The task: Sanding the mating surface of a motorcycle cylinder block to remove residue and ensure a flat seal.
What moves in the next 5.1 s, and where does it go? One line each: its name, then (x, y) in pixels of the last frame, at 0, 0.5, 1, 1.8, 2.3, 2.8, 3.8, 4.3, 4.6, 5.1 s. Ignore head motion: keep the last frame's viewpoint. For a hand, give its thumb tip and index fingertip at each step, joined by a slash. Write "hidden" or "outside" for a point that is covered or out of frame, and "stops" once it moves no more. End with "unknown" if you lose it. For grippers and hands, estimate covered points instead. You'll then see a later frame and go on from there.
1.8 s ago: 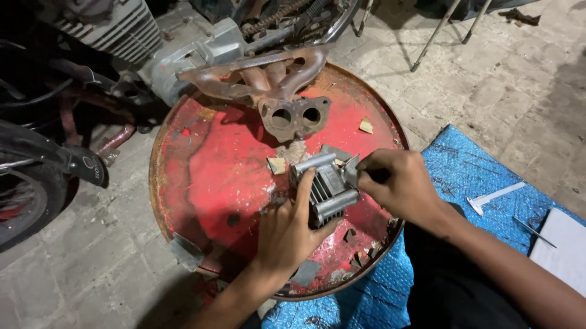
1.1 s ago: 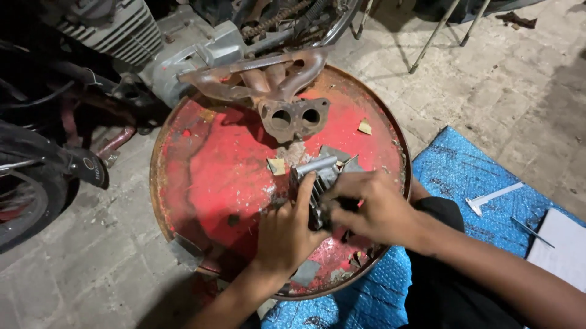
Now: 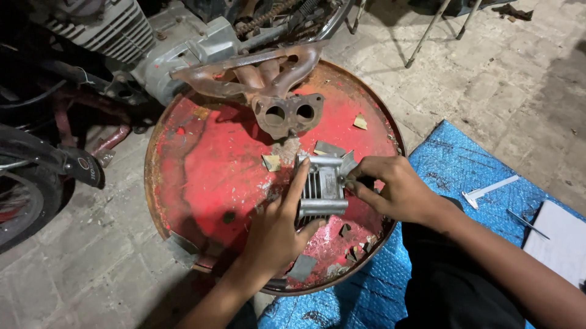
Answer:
small crumpled sandpaper wad: (344, 181) (346, 197) (343, 193) stops
left hand: (325, 224)/(305, 162) (357, 231)/(321, 161) (348, 222)/(333, 165) (347, 223)/(332, 164) (345, 218)/(332, 165) (346, 222)/(332, 166) (348, 226)/(325, 164) (351, 230)/(326, 165) stops
right hand: (351, 185)/(349, 184) (355, 201)/(349, 199) (351, 197)/(348, 199) (347, 204)/(352, 200) (345, 199)/(356, 198) (348, 199)/(357, 198) (346, 197)/(355, 203) (343, 191)/(360, 205) (342, 195)/(355, 207) (342, 191)/(360, 204)

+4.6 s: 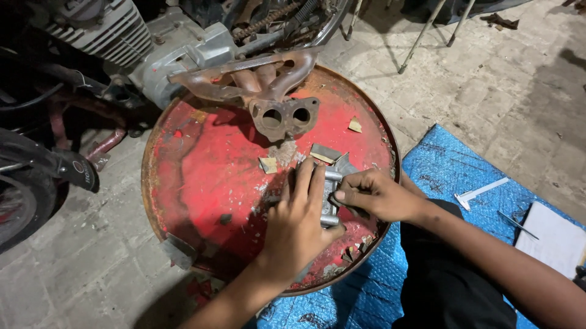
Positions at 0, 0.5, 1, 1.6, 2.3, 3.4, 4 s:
finned aluminium cylinder block: (320, 196) (323, 196) (321, 196) (320, 204) (319, 205) (316, 211) (310, 206)
small crumpled sandpaper wad: (334, 197) (335, 195) (359, 154) (369, 154) (381, 155) stops
left hand: (346, 230)/(323, 168) (349, 230)/(322, 168) (342, 229)/(322, 167) (340, 232)/(324, 174) (332, 247)/(326, 178) (320, 243)/(329, 185) (303, 238)/(326, 185)
right hand: (337, 195)/(350, 208) (337, 192)/(354, 204) (370, 175)/(359, 153) (349, 183)/(349, 132) (372, 199)/(373, 178) (364, 192)/(350, 182) (343, 165)/(323, 121)

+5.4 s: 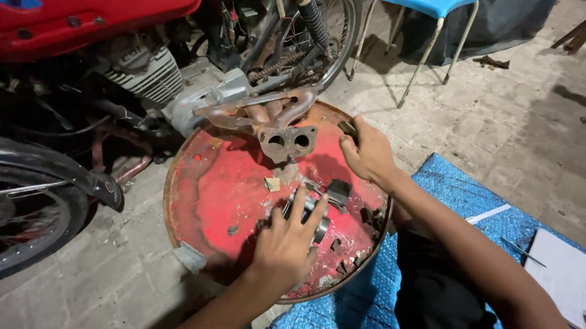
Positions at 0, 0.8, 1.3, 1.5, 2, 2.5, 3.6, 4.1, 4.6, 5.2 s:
finned aluminium cylinder block: (307, 217) (300, 193) (288, 195) (288, 196) (290, 193) (299, 197) (297, 212) (294, 209) (297, 211) (310, 206)
folded grey sandpaper strip: (338, 195) (333, 180) (312, 182) (305, 188) (307, 197) (325, 181) (321, 183) (328, 191) (323, 189) (331, 176)
left hand: (312, 251)/(325, 197) (303, 206)/(295, 174) (283, 201)/(273, 172) (286, 203)/(276, 172) (298, 208)/(288, 174) (303, 218)/(303, 182) (307, 242)/(303, 187) (300, 221)/(293, 185) (309, 233)/(304, 187) (311, 235)/(305, 189)
right hand: (345, 138)/(353, 135) (335, 181)/(331, 187) (318, 192)/(316, 184) (314, 196)/(324, 199) (311, 206)/(316, 202) (332, 184)/(328, 186) (323, 198)/(321, 196) (325, 193)/(319, 202) (318, 205)/(316, 187) (328, 187)/(320, 182)

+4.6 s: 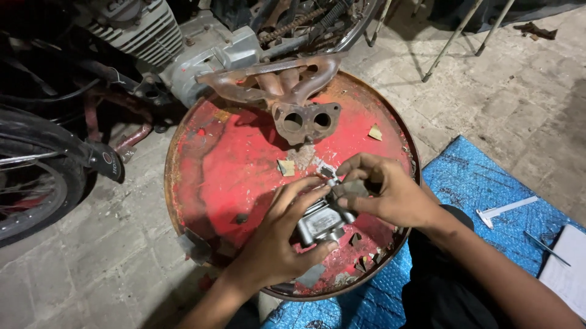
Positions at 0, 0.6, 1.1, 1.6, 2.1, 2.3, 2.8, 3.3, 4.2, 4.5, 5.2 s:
finned aluminium cylinder block: (320, 218) (332, 207) (332, 208) (332, 207) (337, 205) (336, 202) (331, 220) (317, 212) (306, 206) (308, 206) (311, 205)
folded grey sandpaper strip: (352, 190) (361, 173) (363, 172) (357, 176) (358, 172) (358, 181) (346, 196) (355, 182) (338, 211) (338, 218) (338, 216)
left hand: (332, 244)/(330, 189) (332, 241)/(328, 187) (328, 243)/(326, 188) (329, 241)/(326, 187) (346, 232)/(334, 180) (346, 224)/(335, 171) (334, 211)/(340, 175) (321, 210)/(311, 162) (321, 225)/(313, 181) stops
right hand: (341, 205)/(339, 182) (354, 183)/(344, 176) (371, 167)/(373, 158) (357, 190)/(355, 174) (363, 183)/(366, 178) (361, 190)/(366, 184) (342, 212)/(354, 205) (348, 192)/(349, 187) (342, 212)/(346, 214) (341, 225)/(342, 224) (337, 223)/(336, 225)

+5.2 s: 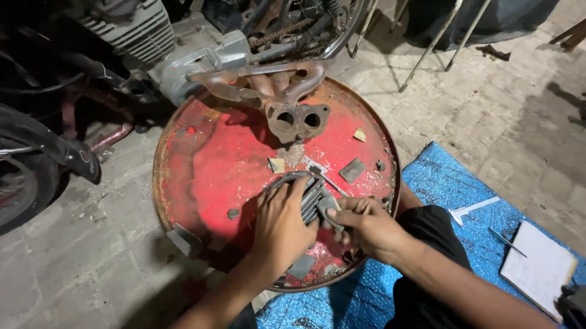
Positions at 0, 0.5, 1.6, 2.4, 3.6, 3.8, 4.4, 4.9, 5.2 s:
finned aluminium cylinder block: (305, 198) (305, 213) (290, 208) (284, 201) (308, 203) (305, 204) (301, 202) stops
folded grey sandpaper strip: (329, 210) (353, 225) (369, 213) stops
thin metal rod tool: (330, 181) (330, 181) (321, 177) (326, 184) (341, 184) stops
small dark sandpaper scrap: hidden hidden hidden (381, 205) (381, 205) (381, 205) (381, 205) (376, 200) (373, 196)
left hand: (316, 220)/(308, 179) (314, 229)/(301, 193) (292, 204)/(281, 178) (285, 199)/(273, 173) (312, 216)/(307, 176) (311, 219)/(305, 178) (306, 214)/(296, 175) stops
right hand: (329, 215)/(328, 218) (347, 239)/(345, 235) (332, 188)/(333, 183) (326, 193)/(319, 177) (427, 149)/(428, 156) (436, 160)/(437, 170) (432, 158)/(448, 169) (332, 191)/(319, 180) (338, 195)/(328, 190)

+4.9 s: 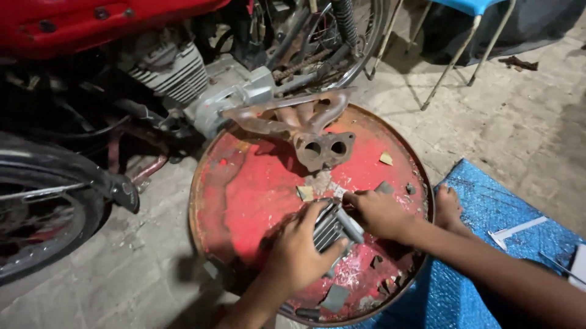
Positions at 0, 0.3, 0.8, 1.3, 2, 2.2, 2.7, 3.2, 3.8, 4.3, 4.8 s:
small dark sandpaper scrap: (409, 226) (406, 223) (399, 216) (398, 205) (361, 212) (365, 224) (342, 220) (359, 210) (370, 240) (366, 243) (359, 242)
left hand: (344, 243)/(327, 204) (344, 247)/(325, 206) (349, 247)/(324, 203) (343, 242)/(321, 203) (350, 248)/(332, 205) (350, 249)/(333, 205) (339, 247)/(327, 202) (345, 243)/(324, 204) (351, 254)/(332, 212) (351, 256)/(334, 213) (346, 252)/(329, 213)
right hand: (361, 217)/(348, 206) (368, 221)/(357, 216) (397, 225)/(397, 225) (390, 209)/(388, 210) (355, 209)/(358, 210) (358, 218)/(366, 217) (340, 226)/(341, 228) (356, 208)/(361, 208) (378, 230)/(373, 227) (368, 231)/(363, 229) (361, 241)/(360, 239)

